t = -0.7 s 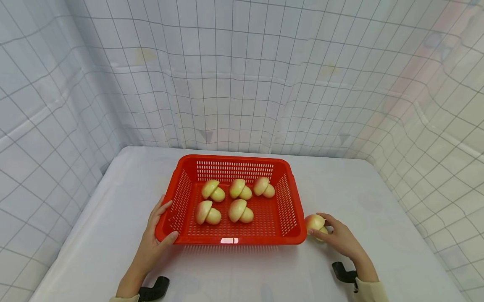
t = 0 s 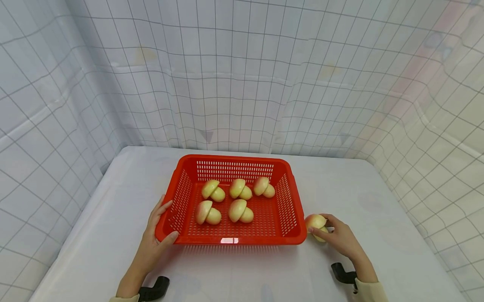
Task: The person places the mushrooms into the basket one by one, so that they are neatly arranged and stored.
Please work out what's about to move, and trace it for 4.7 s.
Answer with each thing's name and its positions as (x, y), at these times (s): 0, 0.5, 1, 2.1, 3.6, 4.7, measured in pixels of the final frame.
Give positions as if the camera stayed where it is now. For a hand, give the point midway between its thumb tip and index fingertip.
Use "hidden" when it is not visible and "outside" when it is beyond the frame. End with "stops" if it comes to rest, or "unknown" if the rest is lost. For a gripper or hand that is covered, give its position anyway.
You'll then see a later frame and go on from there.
yellow toy mushroom with pink-tipped cap: (318, 226) (319, 225) (321, 223) (325, 214) (304, 196) (277, 197)
right hand: (305, 223) (308, 220) (310, 218) (315, 211) (290, 195) (265, 198)

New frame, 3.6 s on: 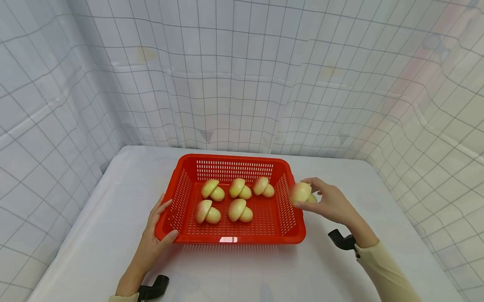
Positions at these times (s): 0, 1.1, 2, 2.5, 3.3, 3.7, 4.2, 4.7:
yellow toy mushroom with pink-tipped cap: (303, 195) (276, 197) (266, 207) stops
right hand: (290, 195) (265, 198) (253, 207) stops

